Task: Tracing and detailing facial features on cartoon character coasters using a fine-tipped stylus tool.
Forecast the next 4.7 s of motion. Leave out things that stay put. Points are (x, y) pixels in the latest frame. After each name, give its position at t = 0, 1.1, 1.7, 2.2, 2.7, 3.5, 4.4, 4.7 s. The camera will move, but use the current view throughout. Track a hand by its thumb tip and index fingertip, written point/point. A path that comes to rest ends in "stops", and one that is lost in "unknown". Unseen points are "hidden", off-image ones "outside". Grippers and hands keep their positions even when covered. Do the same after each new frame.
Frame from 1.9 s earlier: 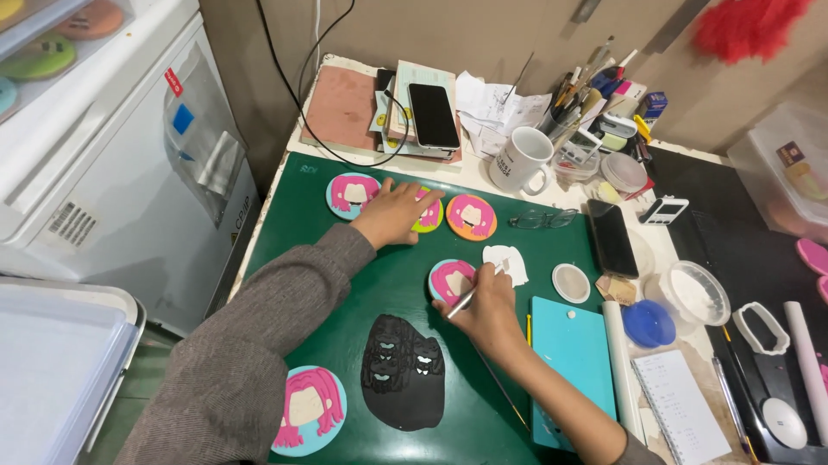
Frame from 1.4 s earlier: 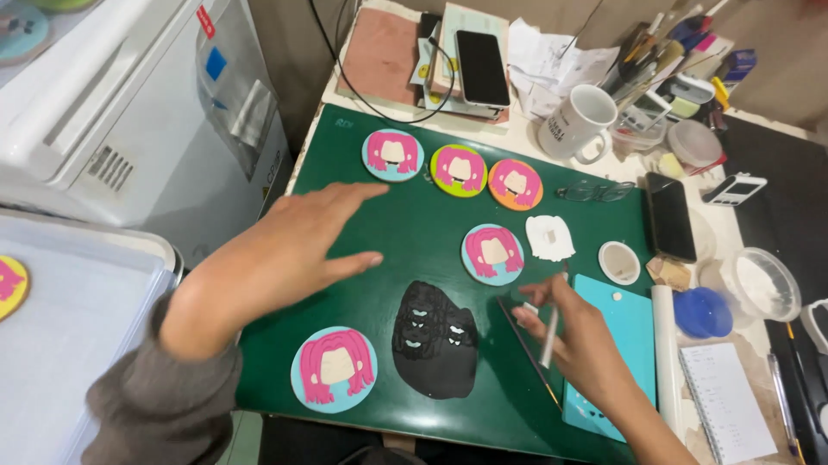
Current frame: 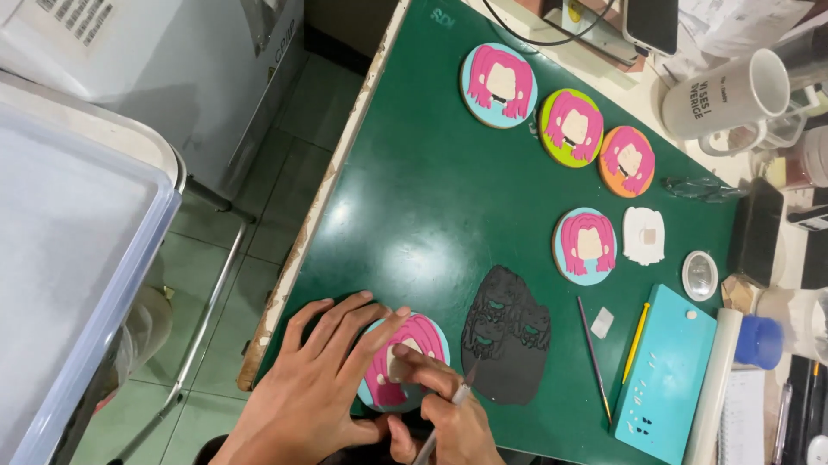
silver craft knife: (446, 416) (472, 423) (459, 416) (460, 414) (462, 426) (448, 426) (493, 423) (484, 426)
left hand: (396, 410)/(404, 314) (397, 398)/(411, 321) (391, 399)/(413, 319) (395, 396)/(413, 319) (400, 405)/(412, 320) (401, 403)/(411, 321) (407, 404)/(412, 320) (414, 409)/(412, 317)
right hand: (398, 413)/(420, 410) (416, 426)/(435, 431) (400, 413)/(430, 425) (405, 412)/(435, 426) (402, 431)/(400, 407) (380, 444)/(403, 426) (426, 430)/(458, 430) (418, 435)/(449, 429)

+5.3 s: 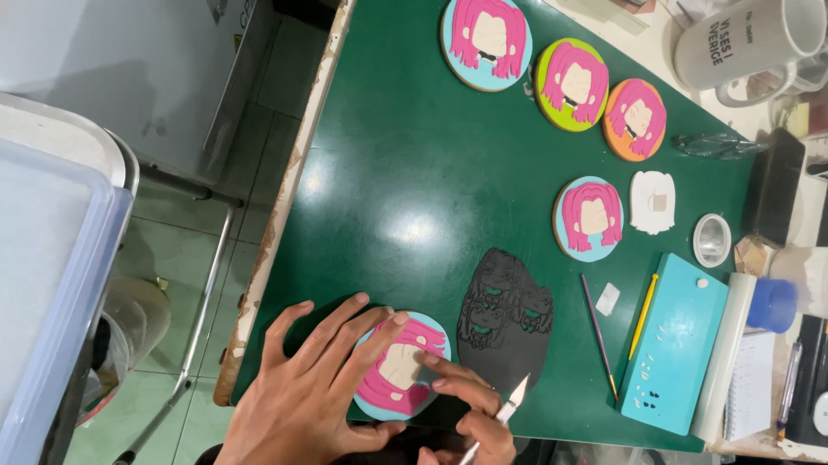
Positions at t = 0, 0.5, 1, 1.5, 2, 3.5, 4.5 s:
silver craft knife: (494, 424) (486, 421) (452, 419) (447, 419) (451, 419) (489, 420) (625, 439)
thin purple paintbrush: (598, 336) (598, 336) (598, 336) (598, 336) (598, 336) (598, 336) (619, 363)
right hand: (428, 440)/(458, 429) (451, 404)/(437, 401) (384, 447)/(410, 431) (379, 441)/(409, 427) (381, 452)/(404, 427) (436, 424)/(438, 415) (626, 381)/(609, 357)

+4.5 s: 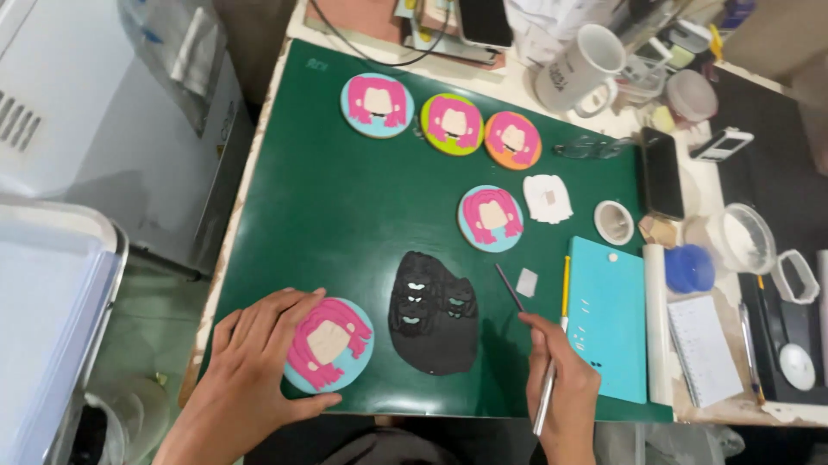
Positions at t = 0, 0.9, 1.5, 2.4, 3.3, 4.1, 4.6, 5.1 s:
silver craft knife: (547, 387) (748, 358) (762, 317) (409, 374) (404, 372) (413, 375) (418, 376) (498, 364)
thin purple paintbrush: (525, 320) (779, 329) (778, 287) (403, 364) (403, 372) (395, 387) (392, 386) (494, 345)
blue round coaster with pink-haired face: (326, 345) (310, 334) (329, 321) (335, 320) stops
left hand: (337, 402)/(321, 296) (329, 383)/(315, 293) (343, 358)/(334, 287) stops
right hand: (536, 335)/(522, 320) (738, 324)/(726, 319) (759, 286)/(753, 308) (376, 356)/(374, 352) (370, 360)/(368, 356) (374, 381)/(365, 372) (374, 384)/(367, 372) (478, 342)/(462, 338)

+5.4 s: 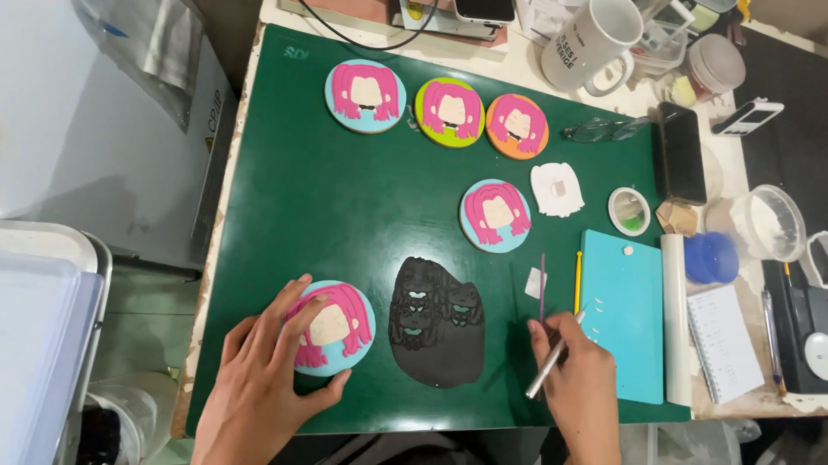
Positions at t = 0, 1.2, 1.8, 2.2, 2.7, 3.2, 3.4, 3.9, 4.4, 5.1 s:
silver craft knife: (552, 358) (460, 387) (484, 396) (484, 370) (476, 367) (474, 367) (477, 368) (480, 370) (450, 419) (432, 408)
thin purple paintbrush: (542, 318) (500, 335) stops
left hand: (342, 373)/(325, 305) (366, 408)/(363, 368) (374, 404)/(372, 405) (334, 419)/(325, 434) (343, 426)/(329, 425) (322, 407)/(334, 403) (345, 426)/(338, 405) (345, 417)/(324, 431) (386, 414)/(379, 382) (357, 382)/(354, 382)
right hand: (531, 329)/(543, 340) (407, 394)/(406, 393) (436, 397)/(432, 393) (447, 362)/(457, 354) (439, 359)/(454, 351) (438, 357)/(453, 350) (439, 357)/(454, 350) (442, 361)/(458, 354) (418, 402)/(414, 405) (424, 404)/(420, 378)

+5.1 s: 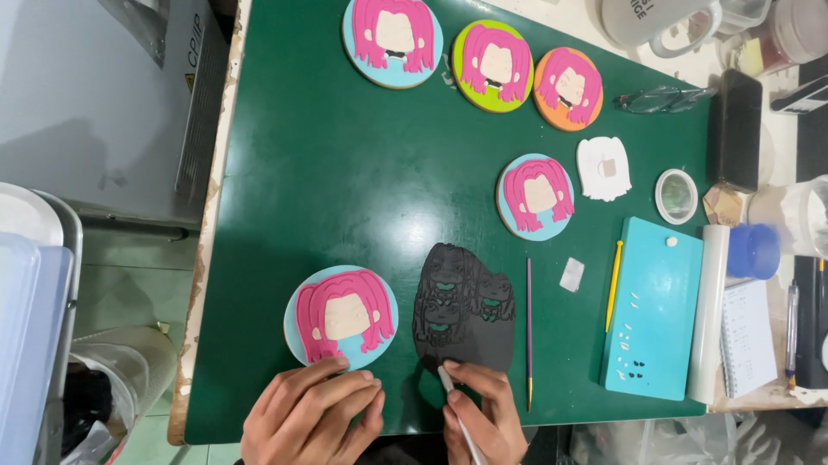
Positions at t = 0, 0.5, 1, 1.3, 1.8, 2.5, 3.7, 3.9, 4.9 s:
silver craft knife: (459, 416) (454, 412) (456, 412) (456, 411) (465, 410) (489, 411) (473, 409) (470, 406) (481, 410)
right hand: (449, 410)/(447, 383) (435, 409)/(444, 378) (436, 406)/(444, 378) (433, 415)/(446, 386) (450, 409)/(452, 385) (476, 401)/(476, 384) (461, 396)/(453, 383) (456, 396)/(450, 384) (465, 389)/(458, 375)

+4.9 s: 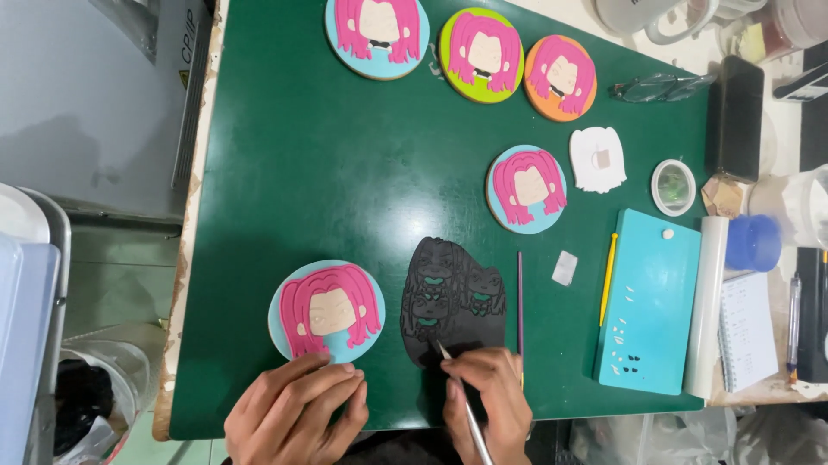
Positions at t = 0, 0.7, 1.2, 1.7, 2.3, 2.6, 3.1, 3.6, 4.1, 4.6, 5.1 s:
silver craft knife: (466, 406) (452, 409) (468, 414) (701, 428) (707, 422) (712, 424) (665, 400) (520, 335) stops
left hand: (361, 374)/(359, 376) (364, 376)/(359, 377) (362, 378)/(357, 377) (356, 373)/(354, 379) (358, 360)/(357, 367) (356, 360)/(358, 366) (349, 352)/(351, 364) (346, 345)/(346, 355) stops
right hand: (449, 385)/(444, 370) (435, 374)/(440, 373) (445, 381)/(436, 342) (671, 378)/(653, 349) (661, 378)/(639, 355) (666, 377)/(638, 348) (623, 384)/(619, 357) (480, 342)/(471, 331) (474, 339)/(474, 328) (472, 339)/(473, 329) (479, 338)/(478, 329)

